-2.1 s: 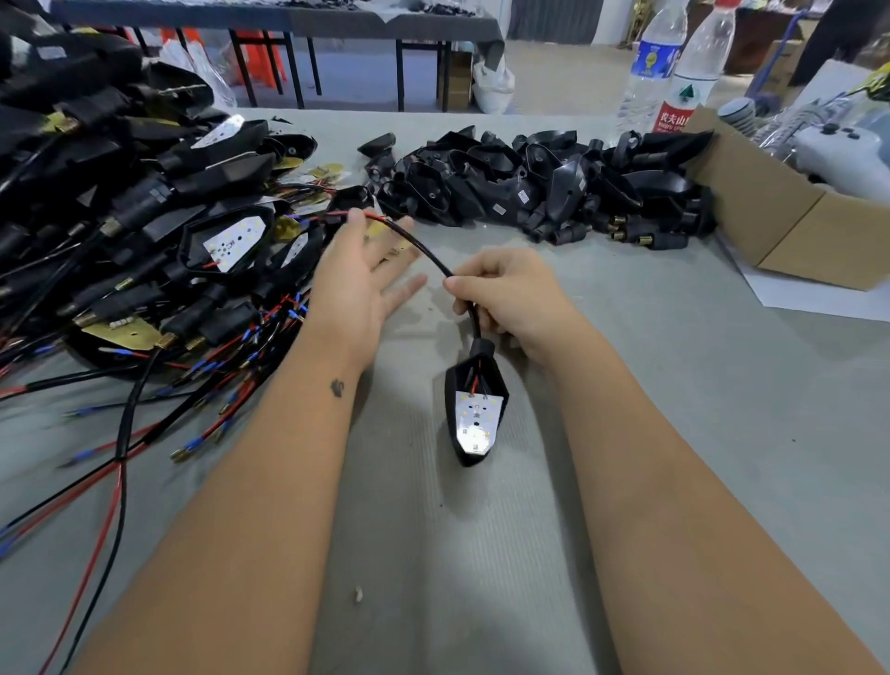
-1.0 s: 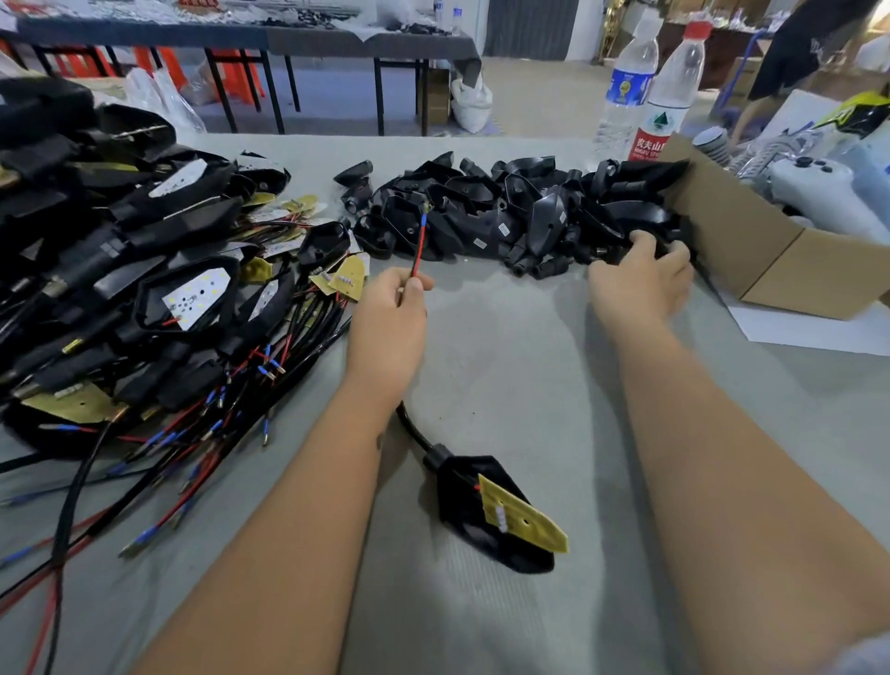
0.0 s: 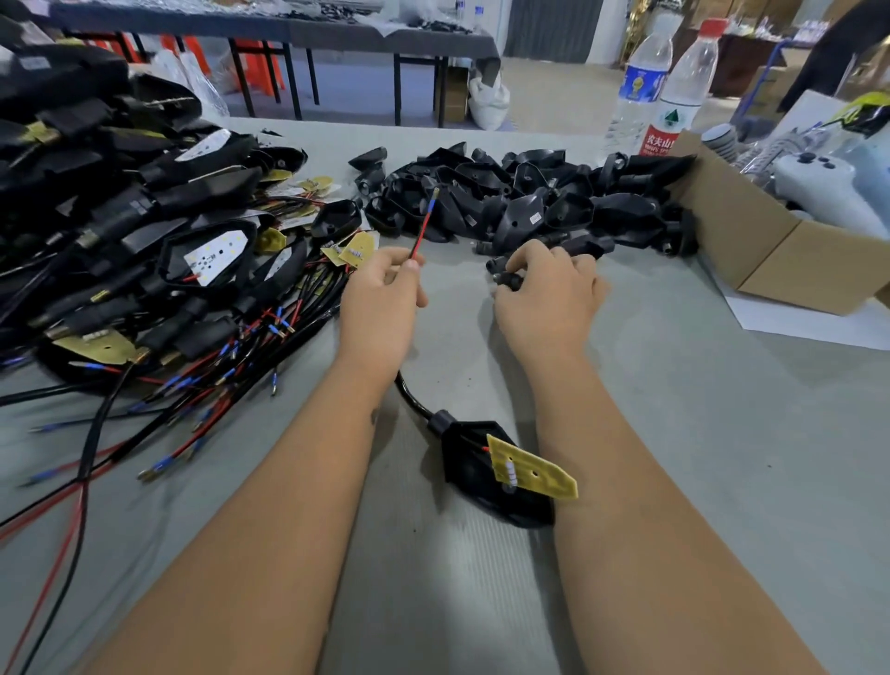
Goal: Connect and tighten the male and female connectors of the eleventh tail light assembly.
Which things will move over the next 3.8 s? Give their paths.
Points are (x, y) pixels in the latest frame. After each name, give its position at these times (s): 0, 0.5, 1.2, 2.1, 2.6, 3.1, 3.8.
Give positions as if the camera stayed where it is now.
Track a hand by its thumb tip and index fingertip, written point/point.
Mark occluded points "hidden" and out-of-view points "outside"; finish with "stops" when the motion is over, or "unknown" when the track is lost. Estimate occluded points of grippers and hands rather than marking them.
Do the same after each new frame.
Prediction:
black tail light with LED board and cable: (495, 470) (468, 493) (483, 474) stops
black connector with brass thread: (509, 280) (450, 257) (452, 250) (510, 238) (482, 244) (448, 254) (436, 257)
left hand: (407, 260)/(426, 257) (399, 245)/(406, 246) (430, 269)/(430, 268) (428, 251)/(424, 282) (407, 252)/(400, 282) (418, 250)/(429, 265) (402, 250)/(425, 275)
right hand: (510, 279)/(508, 267) (447, 250)/(453, 242) (446, 255)/(457, 235) (508, 232)/(504, 233) (483, 240)/(490, 240) (442, 260)/(452, 255) (462, 247)/(455, 237)

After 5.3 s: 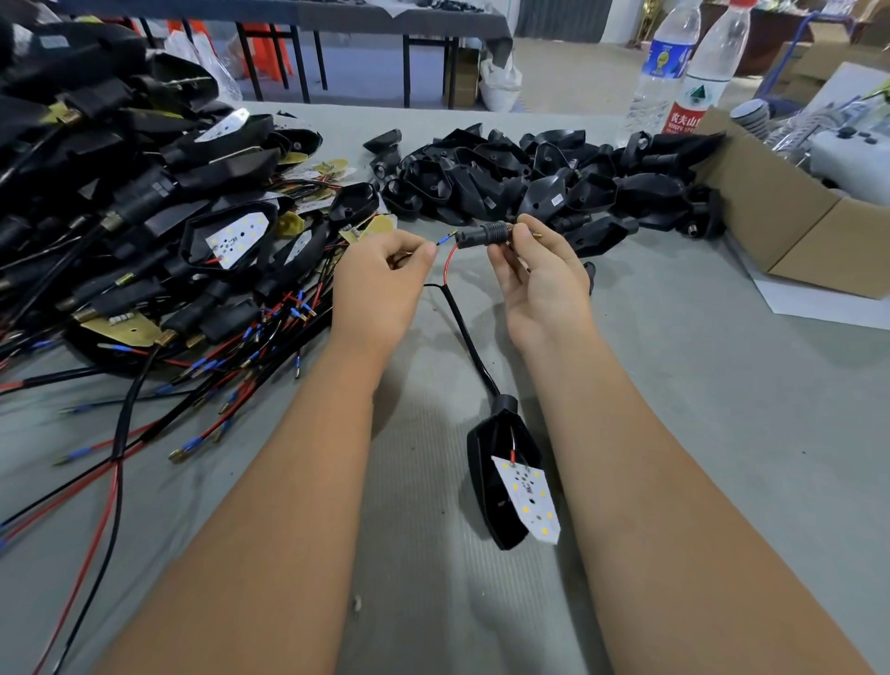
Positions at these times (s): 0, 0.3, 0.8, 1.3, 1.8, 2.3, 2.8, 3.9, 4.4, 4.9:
black tail light with LED board and cable: (508, 473) (507, 474) (513, 485) (515, 485) (514, 489) (520, 492) (493, 451) (419, 452) (418, 454) (425, 444)
black connector with brass thread: (483, 235) (481, 235) (472, 242) (480, 239) (460, 244) (477, 242) (491, 231) (473, 262) (483, 260) (466, 272)
left hand: (428, 243)/(438, 253) (431, 248)/(441, 255) (438, 243)/(445, 250) (407, 247)/(423, 245) (427, 252)/(437, 248) (452, 260)/(463, 273) (437, 248)/(459, 249) (443, 270)/(459, 248) (462, 257)/(475, 278) (451, 275)/(459, 299)
right hand: (508, 234)/(513, 225) (506, 233)/(511, 224) (496, 234)/(494, 223) (492, 239)/(509, 225) (468, 241)/(473, 229) (487, 230)/(487, 226) (505, 220)/(502, 224) (462, 228)/(471, 246) (517, 223)/(486, 240) (545, 220)/(511, 235)

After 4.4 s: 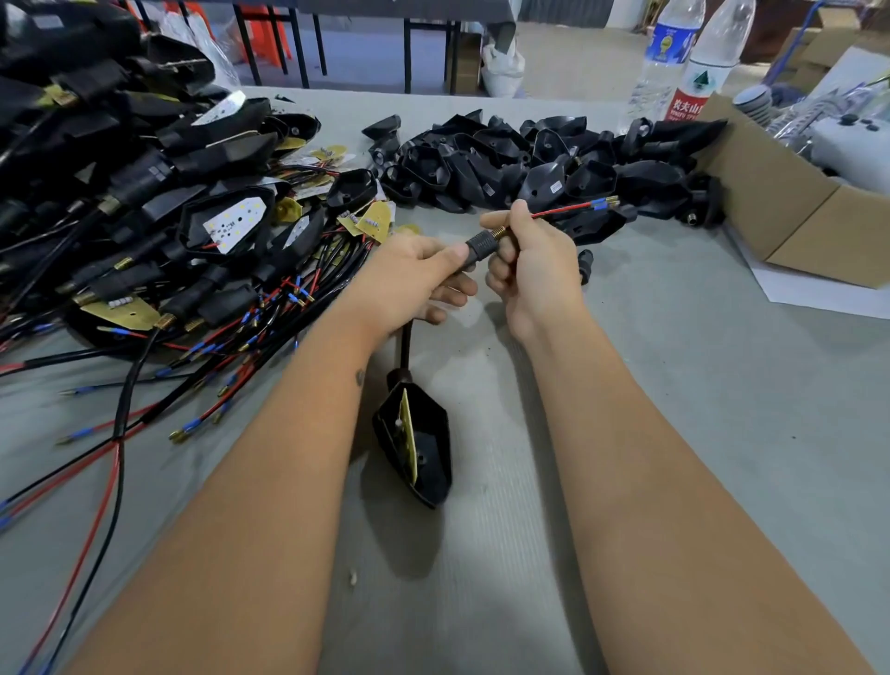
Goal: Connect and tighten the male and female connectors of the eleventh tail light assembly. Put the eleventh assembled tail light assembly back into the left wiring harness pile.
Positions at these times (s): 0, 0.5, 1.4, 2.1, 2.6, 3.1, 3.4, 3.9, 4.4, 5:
black tail light with LED board and cable: (414, 438) (420, 429) (409, 343) (411, 335) (413, 327) (446, 243) (440, 229) (408, 229) (390, 224) (390, 207)
black connector with brass thread: (480, 246) (462, 258) (454, 248) (435, 252) (453, 237) (531, 217) (524, 211) (496, 216) (483, 217) (481, 213)
left hand: (459, 243)/(472, 264) (448, 261)/(456, 286) (437, 254)/(452, 286) (407, 236)/(437, 252) (388, 223)/(402, 232) (455, 262)/(450, 249) (429, 222)/(428, 233) (388, 205)/(382, 219) (376, 193)/(358, 192) (369, 203)/(383, 203)
right hand: (514, 209)/(483, 226) (543, 207)/(509, 221) (583, 199)/(550, 187) (428, 229)/(410, 244) (431, 263)/(428, 216) (497, 217)/(520, 196) (493, 211)/(510, 194) (537, 194)/(493, 196) (514, 195)/(511, 217) (524, 208)/(506, 216)

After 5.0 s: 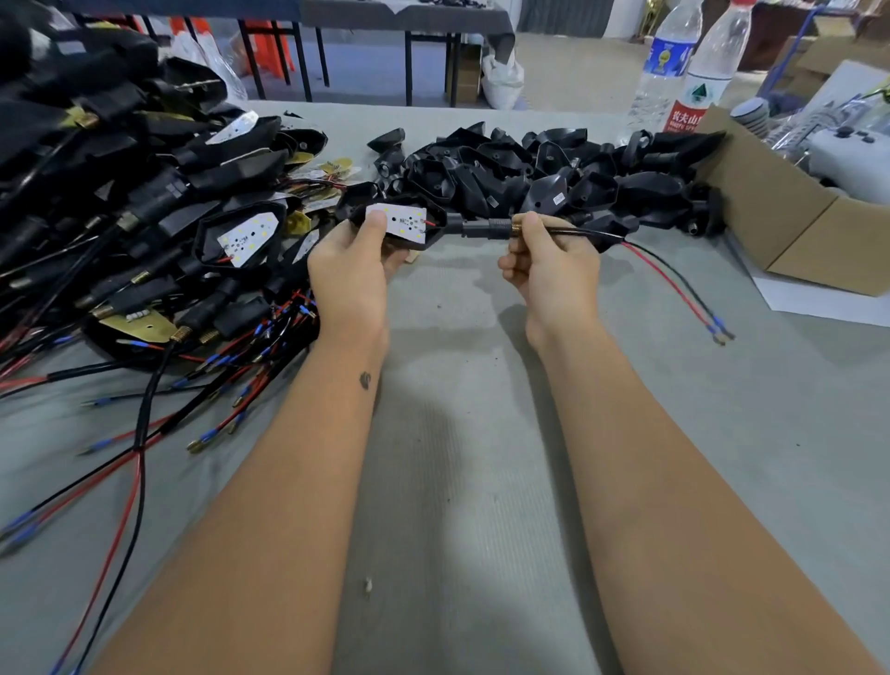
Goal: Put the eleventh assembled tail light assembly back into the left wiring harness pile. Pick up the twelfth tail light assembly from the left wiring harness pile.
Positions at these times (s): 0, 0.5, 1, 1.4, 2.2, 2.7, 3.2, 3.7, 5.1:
black tail light with LED board and cable: (399, 223) (294, 141) (212, 175) (229, 186) (264, 211) stops
black connector with brass thread: (488, 228) (379, 206) hidden hidden (202, 278) stops
yellow and white LED board with cable: hidden hidden hidden hidden (512, 231) (569, 219) (647, 168) (544, 203) (653, 189)
left hand: (377, 217)/(391, 217) (288, 128)/(298, 142) (201, 179)/(222, 149) (235, 155)/(274, 167) (417, 257)/(415, 263) (427, 247)/(402, 291) (463, 244)/(481, 215) (432, 272)/(445, 272) (463, 267)/(459, 300)
right hand: (529, 221)/(511, 228) (425, 215)/(418, 222) (189, 281)/(166, 225) (299, 261)/(287, 267) (452, 269)/(452, 261) (495, 248)/(496, 225) (508, 232)/(487, 233) (503, 250)/(493, 272) (566, 264)/(536, 254)

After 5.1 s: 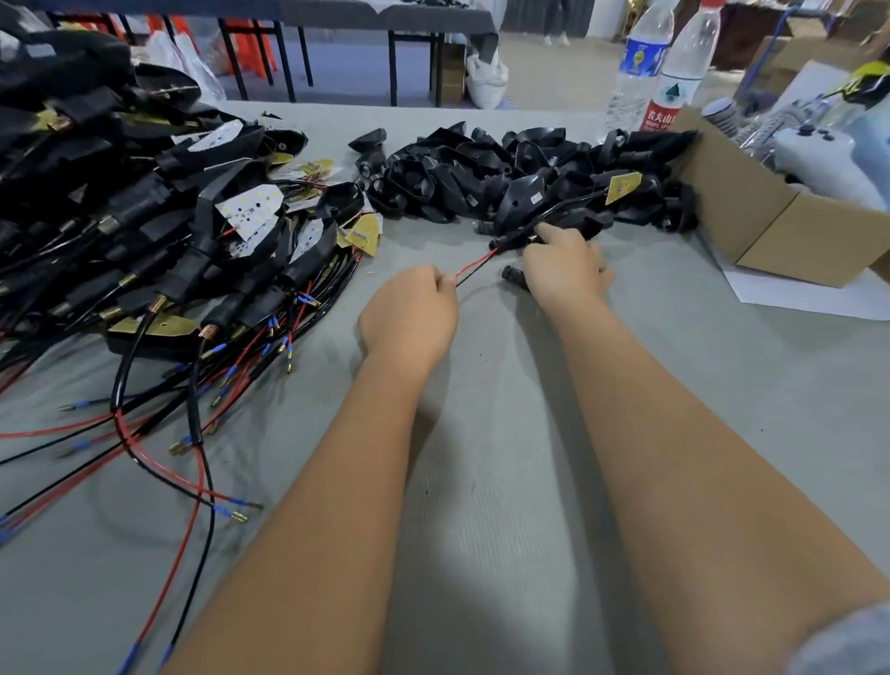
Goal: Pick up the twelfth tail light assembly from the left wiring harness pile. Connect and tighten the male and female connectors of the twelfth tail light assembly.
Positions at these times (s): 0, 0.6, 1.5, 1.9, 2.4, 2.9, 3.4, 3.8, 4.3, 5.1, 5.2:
yellow and white LED board with cable: (623, 187) (615, 240) (609, 245) (638, 232) (639, 237) (642, 237) (641, 244) (642, 244) (637, 251) stops
black plastic tail light housing: (580, 224) (526, 250) (437, 294) (403, 260) (423, 258) (437, 248) (439, 247) (448, 241) (442, 234) (459, 242) (454, 239)
left hand: (441, 265)/(439, 298) (435, 248)/(463, 243) (430, 255)/(449, 282) (401, 253)/(378, 231) (438, 279)/(426, 247) (435, 277)/(427, 245) (437, 269)/(424, 234) (432, 244)/(428, 225) (417, 235)/(406, 223) (439, 243)/(441, 238) (431, 238)/(443, 239)
right hand: (543, 261)/(514, 252) (441, 235)/(412, 258) (447, 245)/(449, 289) (485, 229)/(468, 231) (449, 252)/(457, 247) (449, 270)/(458, 265) (448, 260)/(469, 252) (449, 255)/(464, 254) (442, 255)/(453, 247) (482, 230)/(461, 243) (473, 227)/(462, 242)

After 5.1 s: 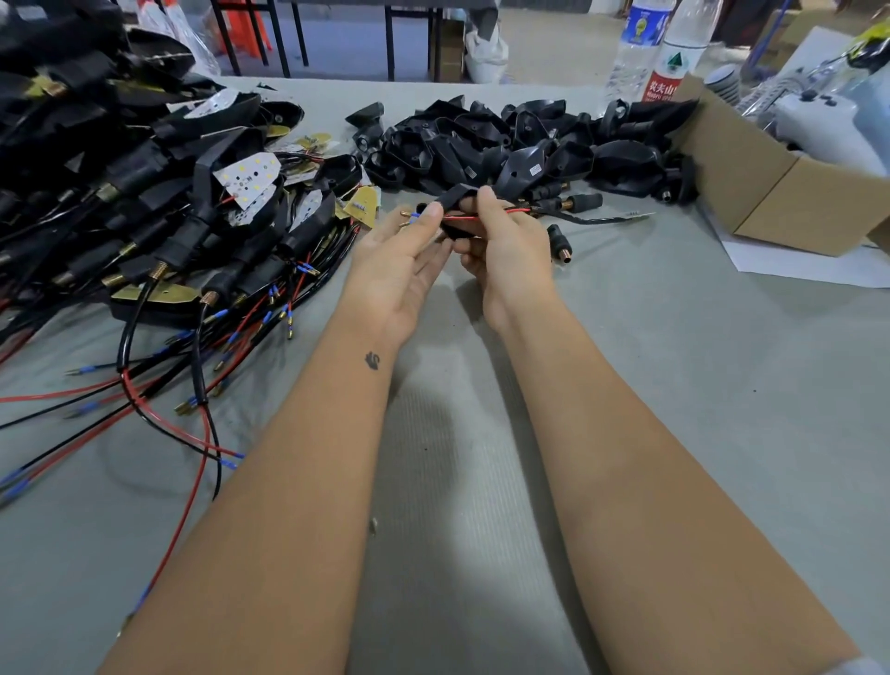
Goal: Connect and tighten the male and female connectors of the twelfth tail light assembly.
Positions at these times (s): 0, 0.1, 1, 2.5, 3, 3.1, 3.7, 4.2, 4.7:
yellow and white LED board with cable: (636, 216) (635, 220) (647, 244) (537, 205) (522, 208) (512, 205) (462, 219) (452, 224) (454, 283)
black plastic tail light housing: (458, 210) (453, 207) (443, 217) (405, 198) (397, 208) (409, 211) (423, 217) (439, 223) (452, 279)
left hand: (437, 210)/(440, 206) (430, 205)/(442, 206) (406, 202)/(421, 187) (342, 196)/(377, 188) (337, 203)/(368, 203) (358, 203)/(381, 206) (371, 205)/(404, 202) (389, 203)/(421, 210) (422, 211)/(438, 236)
right hand: (481, 197)/(459, 210) (472, 194)/(460, 208) (466, 207)/(466, 208) (475, 203)/(472, 232) (523, 214)/(556, 193) (510, 220)/(542, 186) (467, 234)/(480, 205) (455, 223)/(469, 211) (470, 218)/(449, 221)

